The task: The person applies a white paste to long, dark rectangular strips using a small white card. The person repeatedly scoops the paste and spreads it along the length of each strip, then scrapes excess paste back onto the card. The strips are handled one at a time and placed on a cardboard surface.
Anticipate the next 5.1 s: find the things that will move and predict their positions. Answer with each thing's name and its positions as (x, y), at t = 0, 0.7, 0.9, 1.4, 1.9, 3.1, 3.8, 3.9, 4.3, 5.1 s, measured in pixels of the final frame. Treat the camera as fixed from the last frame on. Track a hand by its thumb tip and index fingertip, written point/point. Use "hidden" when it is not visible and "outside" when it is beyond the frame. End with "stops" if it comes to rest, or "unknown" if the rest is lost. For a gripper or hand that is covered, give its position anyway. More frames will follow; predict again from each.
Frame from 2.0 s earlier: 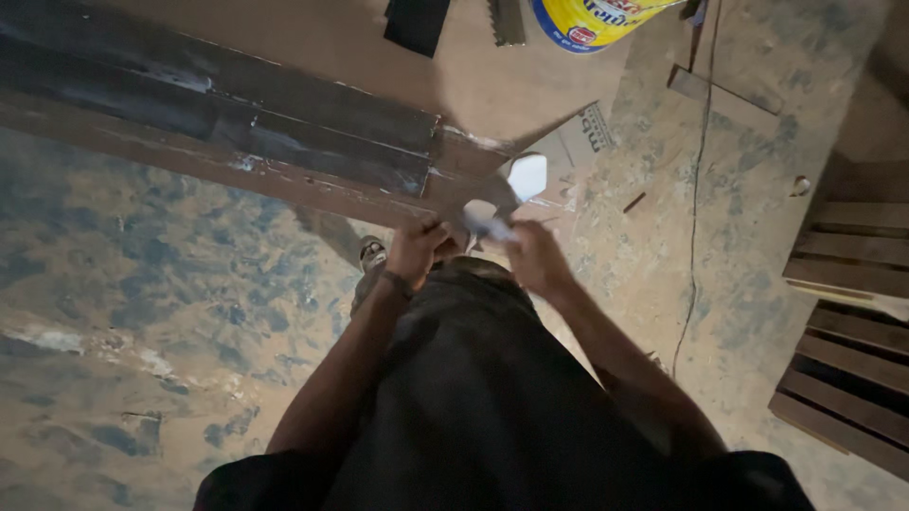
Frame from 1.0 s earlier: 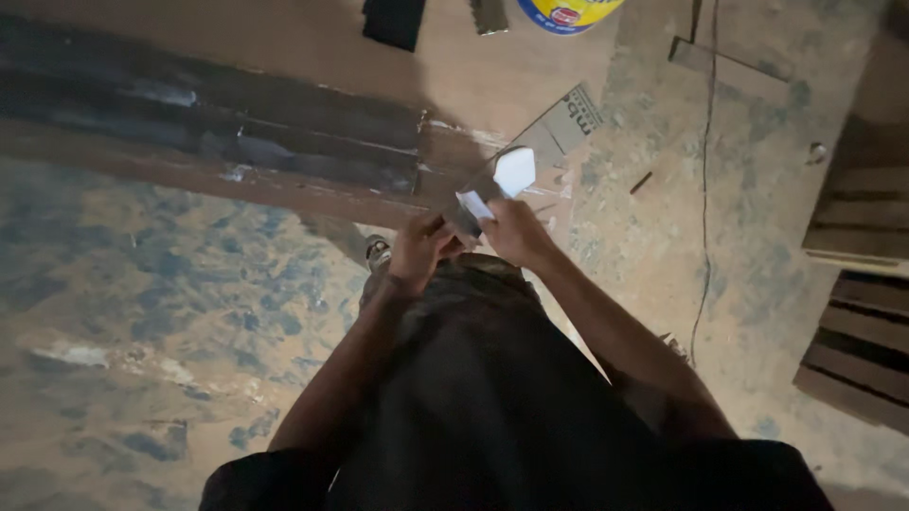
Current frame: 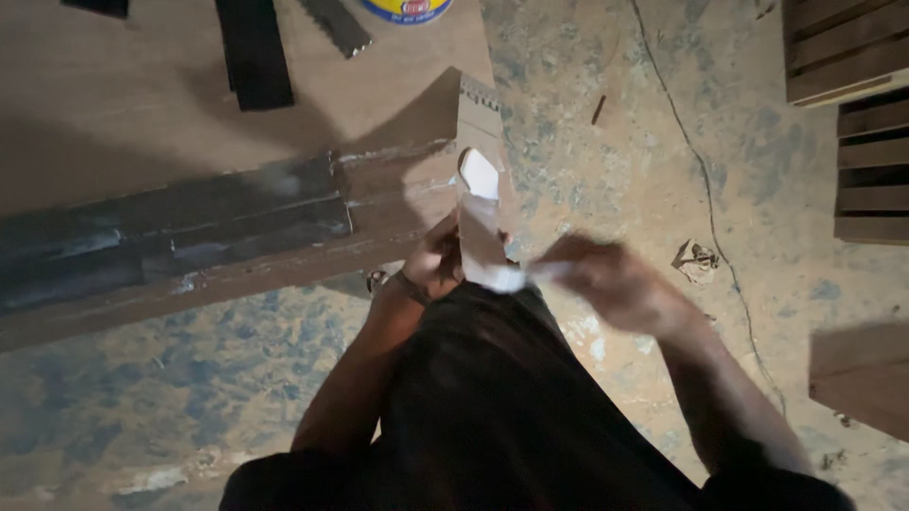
dark laminate strip with printed grey back: (480, 175) (487, 184) (481, 184) (486, 185) (473, 183) (434, 177) (437, 162) stops
small white spreader card: (508, 275) (500, 270) (522, 320) (504, 271) (531, 270) (640, 215) (634, 188) (635, 185) (629, 184) (642, 198)
left hand: (453, 215)/(489, 221) (467, 220)/(497, 223) (459, 223)/(491, 224) (468, 224)/(501, 237) (466, 232)/(492, 227) (455, 227)/(465, 220) (508, 269)/(517, 253) (540, 307)/(548, 285) (406, 362)/(409, 335) (391, 133)/(360, 82)
right hand: (538, 273)/(525, 278) (539, 265)/(510, 262) (558, 313)/(531, 310) (534, 272)/(516, 271) (549, 272)/(528, 270) (644, 229)/(641, 206) (640, 206)/(633, 181) (641, 203)/(635, 179) (636, 200)/(629, 176) (649, 211)/(639, 188)

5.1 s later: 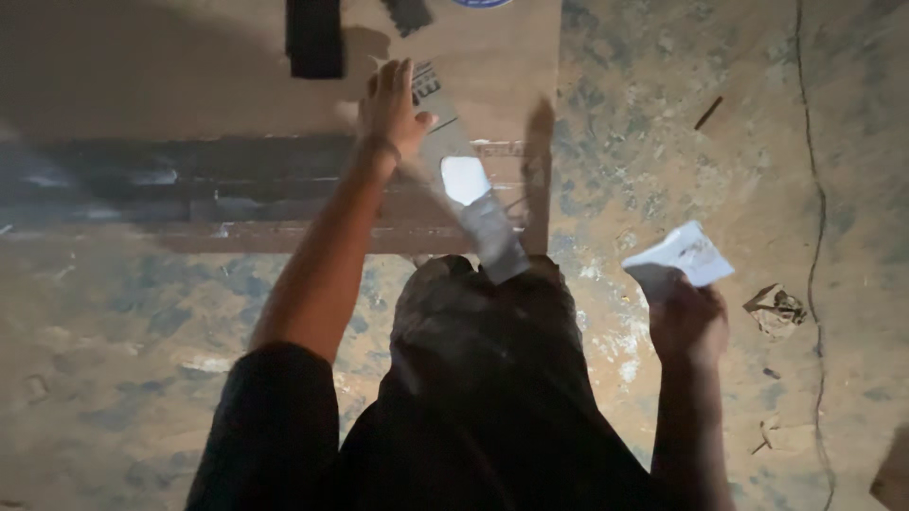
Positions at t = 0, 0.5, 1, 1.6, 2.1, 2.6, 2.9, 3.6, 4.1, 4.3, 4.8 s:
dark laminate strip with printed grey back: (460, 170) (444, 174) (452, 194) (443, 209) (442, 202) (439, 203) (442, 204) (439, 201) (443, 198) stops
small white spreader card: (677, 261) (714, 219) (515, 115) (497, 136) (494, 95) (494, 95) (467, 156) (446, 265) (503, 102) (479, 155) (439, 219)
left hand: (429, 121)/(405, 63) (342, 125)/(338, 120) (416, 296)/(415, 301) (429, 295)/(423, 299) (427, 299)/(421, 300) (428, 293)/(424, 292) (427, 293)/(421, 289) (424, 287)/(420, 283) (419, 290)/(413, 282) stops
right hand: (681, 278)/(678, 247) (719, 238)/(717, 213) (546, 130)/(534, 120) (521, 131)/(505, 125) (512, 102)/(508, 100) (508, 103)/(509, 101) (487, 180)/(486, 174) (462, 294)/(453, 268) (527, 124)/(525, 118) (496, 175)/(496, 166) (446, 254)/(447, 230)

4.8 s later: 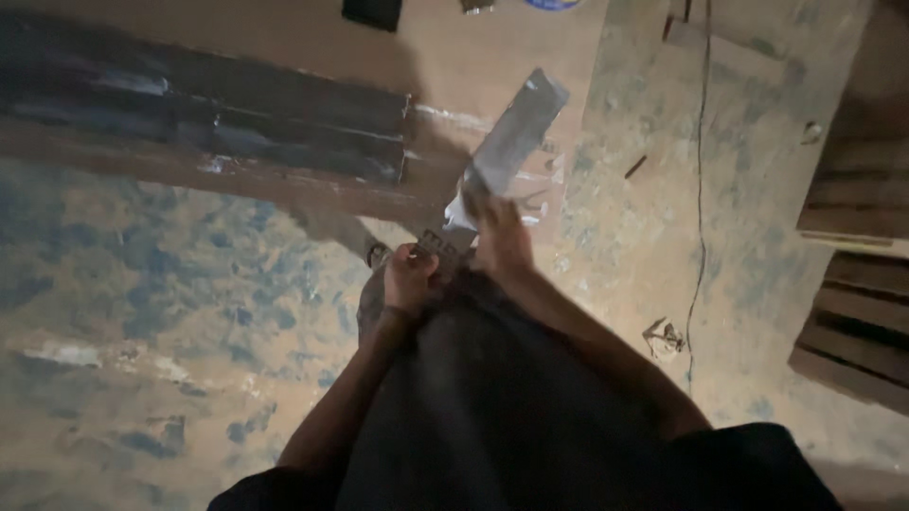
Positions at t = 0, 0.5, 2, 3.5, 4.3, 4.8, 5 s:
dark laminate strip with printed grey back: (497, 163) (491, 171) (486, 187) stops
small white spreader card: (474, 194) (498, 151) (518, 195) (529, 109) (504, 183) (545, 120) (514, 146)
left hand: (436, 262)/(425, 253) (427, 258)/(423, 246) (419, 269)/(425, 274) (419, 277)/(422, 277) (432, 288)/(430, 278) (420, 281)/(423, 276) (420, 279)/(423, 274)
right hand: (476, 230)/(479, 207) (506, 185)/(508, 177) (527, 208)/(528, 202) (554, 115)/(536, 104) (545, 186)/(531, 175) (555, 134)/(552, 131) (543, 141)/(545, 139)

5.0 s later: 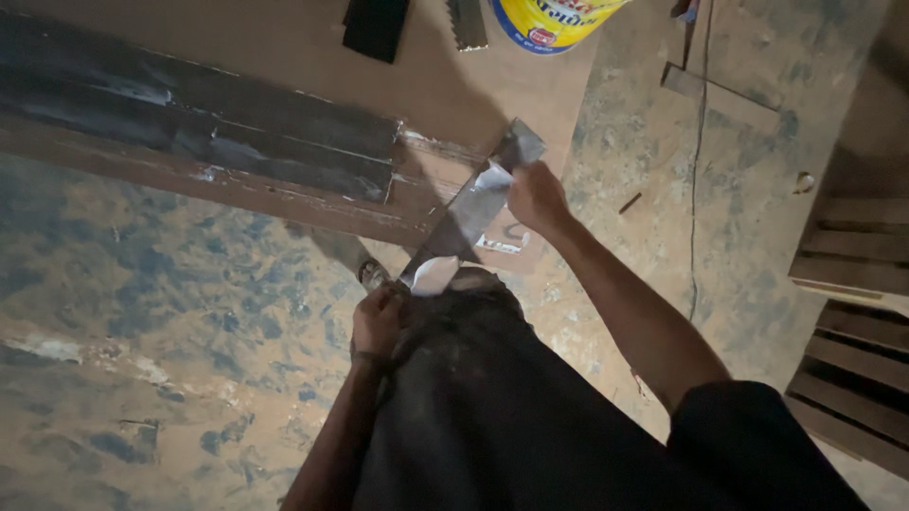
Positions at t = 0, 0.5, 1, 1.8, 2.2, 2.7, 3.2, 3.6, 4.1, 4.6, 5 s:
small white spreader card: (500, 176) (498, 157) (463, 237) (535, 126) (526, 146) (490, 130) (519, 150) (498, 161) (437, 237) (429, 254) (462, 288)
right hand: (527, 173)/(530, 172) (509, 181)/(507, 179) (490, 242)/(472, 222) (540, 125)/(537, 117) (548, 172)/(545, 165) (492, 128)/(503, 126) (532, 173)/(526, 172) (511, 173)/(512, 171) (446, 270)/(447, 263) (437, 284)/(436, 259) (474, 309)/(467, 295)

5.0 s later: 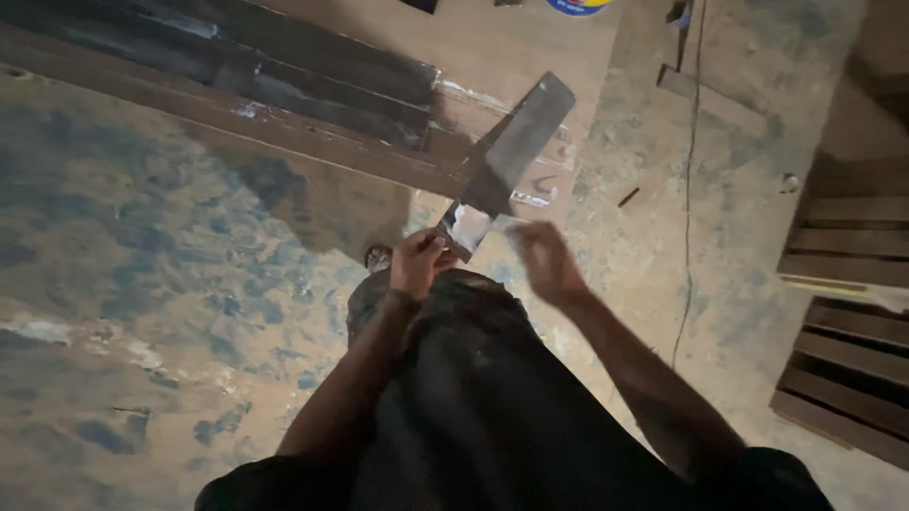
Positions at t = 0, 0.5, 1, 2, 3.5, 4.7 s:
dark laminate strip with printed grey back: (507, 165) (519, 166) (519, 153) (566, 166) (549, 154) (560, 127)
small white spreader card: (504, 224) (491, 188) (495, 200) (536, 274) (582, 301) (629, 299)
left hand: (439, 240)/(445, 237) (441, 236)/(458, 231) (461, 180)/(482, 198) (516, 190)/(539, 217) (516, 174)/(545, 188) (524, 169)/(544, 167)
right hand: (516, 245)/(509, 232) (501, 196)/(506, 196) (507, 214)/(508, 210) (553, 281)/(552, 258) (595, 313)/(591, 285) (625, 304)/(618, 294)

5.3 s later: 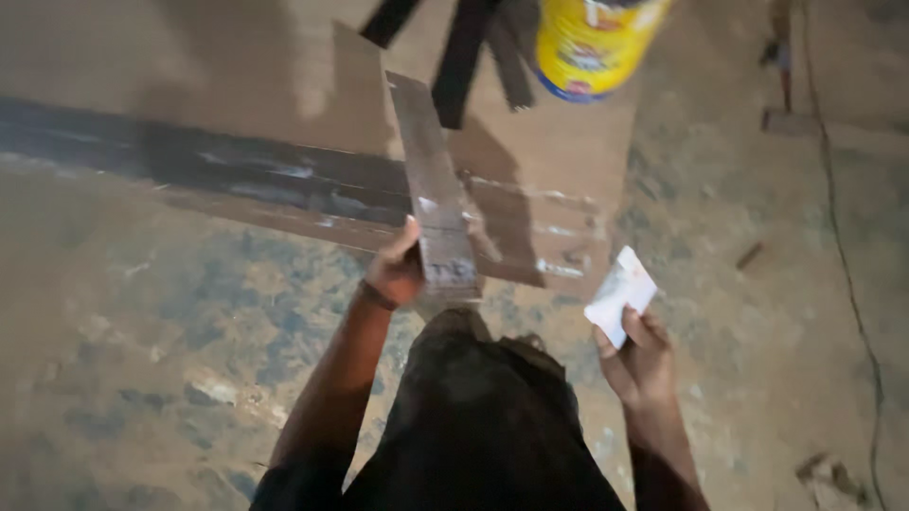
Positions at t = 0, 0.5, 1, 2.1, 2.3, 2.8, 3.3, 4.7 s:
dark laminate strip with printed grey back: (430, 187) (200, 78) (182, 81) (197, 76) stops
small white spreader card: (621, 295) (563, 225) (489, 148) (522, 181) (519, 185) (539, 227) (532, 218) (587, 256)
dark laminate strip with grey back: (389, 20) (389, 20) (389, 20) (389, 20) outside outside outside outside
left hand: (408, 221)/(450, 208) (198, 96)/(219, 79) (207, 96)/(226, 100) (353, 119)/(357, 92) (387, 23)/outside (395, 21)/outside (399, 22)/outside (394, 36)/(391, 46)
right hand: (629, 313)/(624, 297) (575, 236)/(571, 223) (492, 145)/(494, 141) (517, 186)/(520, 186) (519, 197)/(520, 192) (540, 244)/(541, 234) (532, 234)/(534, 224) (560, 273)/(570, 273)

